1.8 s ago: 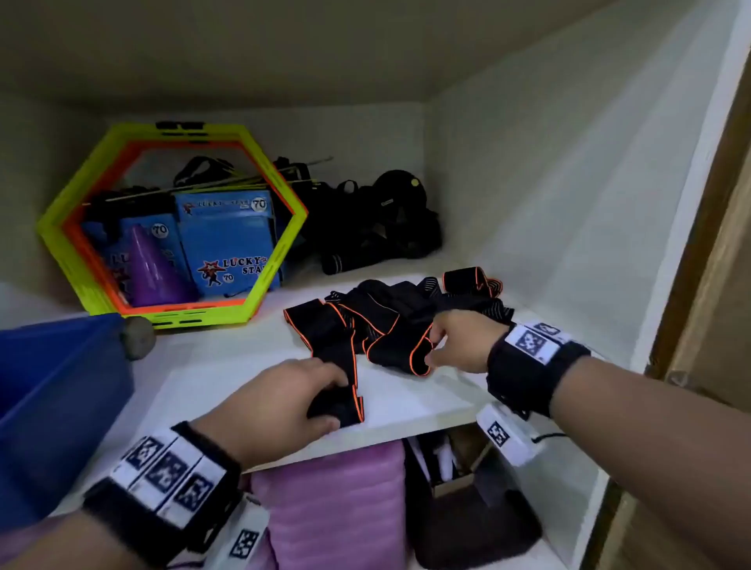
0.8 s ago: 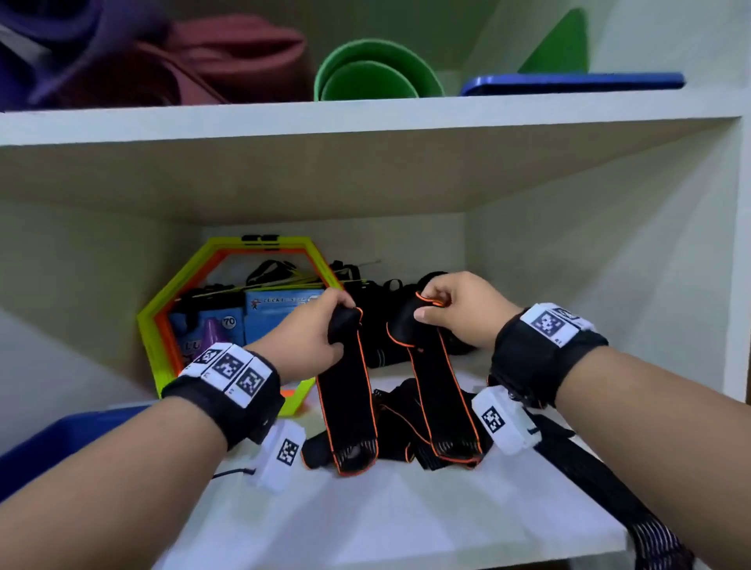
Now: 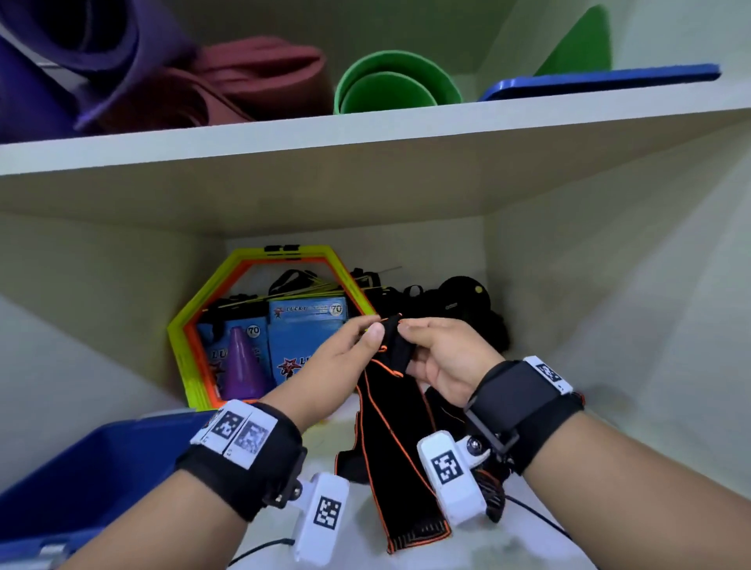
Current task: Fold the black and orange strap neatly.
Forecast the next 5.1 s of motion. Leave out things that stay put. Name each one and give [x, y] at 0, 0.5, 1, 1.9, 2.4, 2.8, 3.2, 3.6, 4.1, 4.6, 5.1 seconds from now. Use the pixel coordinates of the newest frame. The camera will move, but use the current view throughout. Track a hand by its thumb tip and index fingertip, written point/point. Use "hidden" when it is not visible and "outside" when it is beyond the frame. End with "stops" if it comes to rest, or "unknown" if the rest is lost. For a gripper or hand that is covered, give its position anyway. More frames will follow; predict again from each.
black and orange strap: [397, 435] [386, 449] [389, 436] [302, 426] [327, 420] [348, 402] [386, 361] [385, 404] [350, 317] [355, 468] [364, 484]
black and orange strap: [430, 435] [430, 435] [430, 435] [364, 466] [401, 440] [427, 441] stops
left hand: [380, 323]/[384, 312] [388, 359]/[363, 320] [373, 363]/[379, 331] [279, 355]/[281, 324] [308, 336]/[310, 307] [332, 311]/[335, 282] [359, 286]/[358, 255] [351, 308]/[347, 271] [332, 283]/[328, 270] [340, 528]/[348, 513] [347, 562]/[353, 545]
right hand: [398, 330]/[386, 330] [394, 336]/[377, 334] [407, 352]/[399, 337] [362, 455]/[348, 450] [409, 457]/[423, 440] [435, 414]/[440, 414] [372, 268]/[380, 258] [372, 292]/[369, 275] [367, 306]/[375, 274] [396, 537]/[388, 517] [391, 557]/[405, 564]

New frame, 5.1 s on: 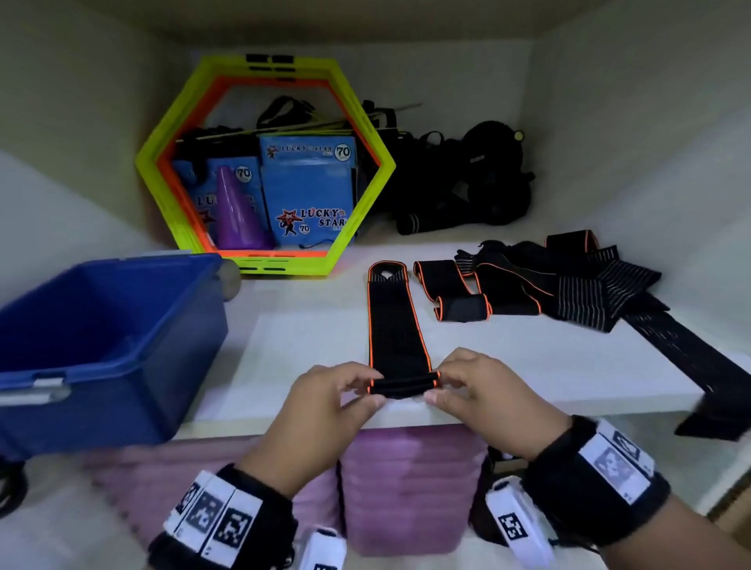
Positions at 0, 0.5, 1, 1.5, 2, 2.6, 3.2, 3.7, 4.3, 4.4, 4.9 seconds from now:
black and orange strap: [397, 331] [408, 336] [408, 338] [406, 334] [399, 335] [410, 342] [406, 335] [409, 349] [404, 365] [404, 364] [406, 356]
left hand: [381, 399]/[387, 385] [375, 368]/[373, 386] [386, 371]/[378, 357] [396, 409]/[385, 367] [376, 370]/[385, 384] [380, 365]/[377, 369] [385, 382]/[385, 368] [385, 367]/[375, 363] [399, 427]/[391, 373] [394, 421]/[387, 371] [377, 374]/[367, 402]
right hand: [425, 396]/[437, 402] [431, 363]/[464, 398] [433, 376]/[437, 365] [428, 388]/[429, 369] [435, 364]/[467, 391] [434, 362]/[450, 375] [428, 377]/[434, 377] [427, 352]/[454, 378] [418, 389]/[429, 384] [420, 380]/[437, 393] [428, 372]/[461, 398]

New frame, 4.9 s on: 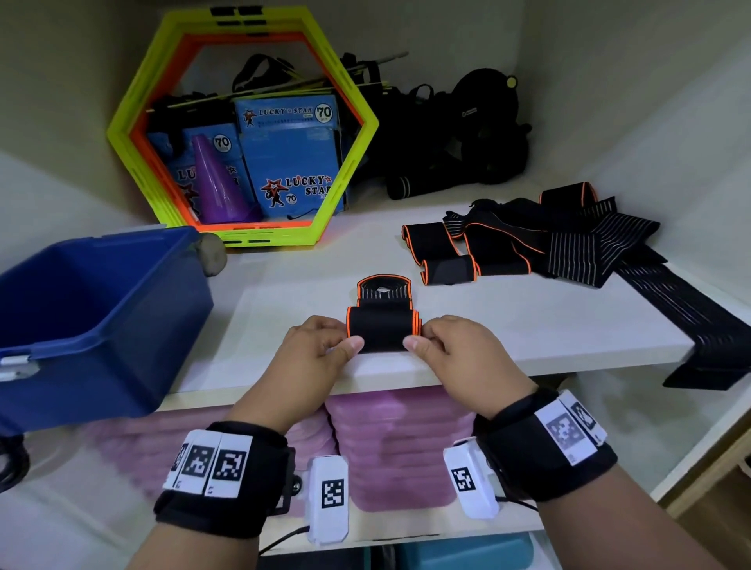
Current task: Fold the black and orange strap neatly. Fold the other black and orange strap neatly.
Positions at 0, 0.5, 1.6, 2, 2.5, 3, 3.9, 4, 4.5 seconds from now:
black and orange strap: [383, 320] [381, 322] [240, 325] stops
black and orange strap: [444, 255] [444, 255] [444, 255] [459, 252] [440, 233] [428, 234] [436, 235] [431, 236] [401, 271]
left hand: [357, 340]/[349, 367] [356, 315]/[335, 351] [361, 243]/[346, 234] [456, 254]/[450, 240] [440, 204]/[437, 218] [450, 199]/[433, 184] [441, 165]/[441, 149] [436, 162]/[443, 140] [433, 219]/[429, 180]
right hand: [408, 335]/[440, 359] [406, 314]/[420, 313] [477, 280]/[490, 284] [545, 264]/[561, 264] [527, 260]/[521, 247] [504, 252]/[508, 234] [523, 152]/[516, 130] [517, 145]/[519, 142] [501, 218]/[527, 217]

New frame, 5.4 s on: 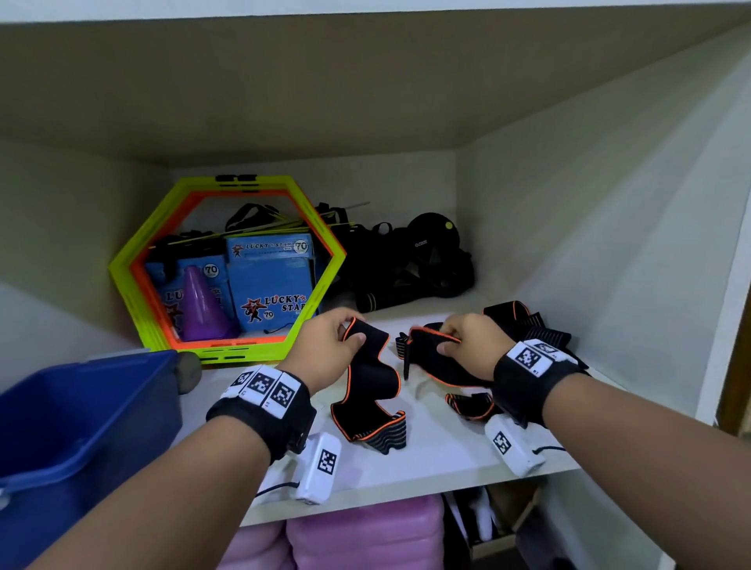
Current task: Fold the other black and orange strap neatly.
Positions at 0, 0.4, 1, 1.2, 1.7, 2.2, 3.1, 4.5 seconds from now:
black and orange strap: [370, 385] [368, 383] [401, 408] [402, 408] [395, 418] [394, 445] [398, 402] [384, 385]
left hand: [361, 334]/[364, 326] [350, 333]/[363, 316] [373, 324]/[381, 312] [394, 342]/[390, 326] [411, 353]/[390, 328] [390, 326]/[384, 322] [367, 295]/[358, 291] [368, 439]/[368, 426]
right hand: [439, 349]/[442, 348] [424, 326]/[429, 311] [398, 327]/[399, 333] [396, 334]/[393, 330] [393, 364]/[396, 360] [399, 325]/[402, 323] [406, 300]/[402, 271] [422, 434]/[419, 417]

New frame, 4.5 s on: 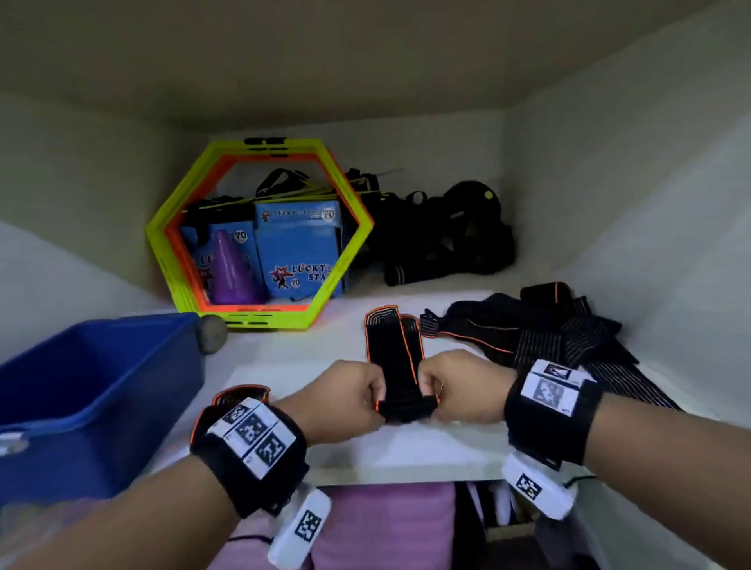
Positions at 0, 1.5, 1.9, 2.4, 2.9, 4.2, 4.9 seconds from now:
black and orange strap: [397, 364] [403, 378] [407, 376] [407, 380] [402, 385] [397, 386] [400, 376]
left hand: [376, 418]/[377, 406] [380, 328]/[384, 328] [381, 341]/[388, 344] [398, 467]/[404, 431] [404, 470]/[396, 439] [384, 432]/[381, 402] [379, 409]/[365, 438]
right hand: [434, 419]/[432, 401] [427, 334]/[417, 332] [439, 353]/[435, 357] [454, 457]/[432, 426] [422, 461]/[423, 441] [411, 448]/[416, 418] [426, 410]/[447, 441]

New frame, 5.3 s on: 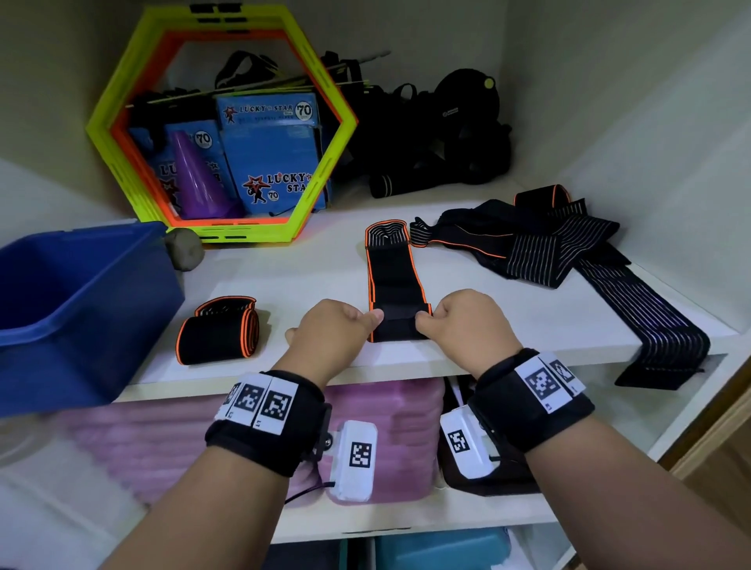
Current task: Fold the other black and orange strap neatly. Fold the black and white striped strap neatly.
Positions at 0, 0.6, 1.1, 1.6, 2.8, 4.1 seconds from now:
black and orange strap: [395, 284] [392, 283] [396, 284] [398, 286] [402, 295] [313, 329]
left hand: [376, 307]/[358, 343] [380, 309]/[380, 312] [379, 297]/[361, 334] [380, 298]/[376, 291] [374, 292]/[364, 321] [437, 201]/[416, 214]
right hand: [420, 317]/[446, 336] [409, 338]/[415, 301] [418, 292]/[453, 319] [421, 294]/[422, 283] [420, 292]/[441, 304] [541, 281]/[563, 292]

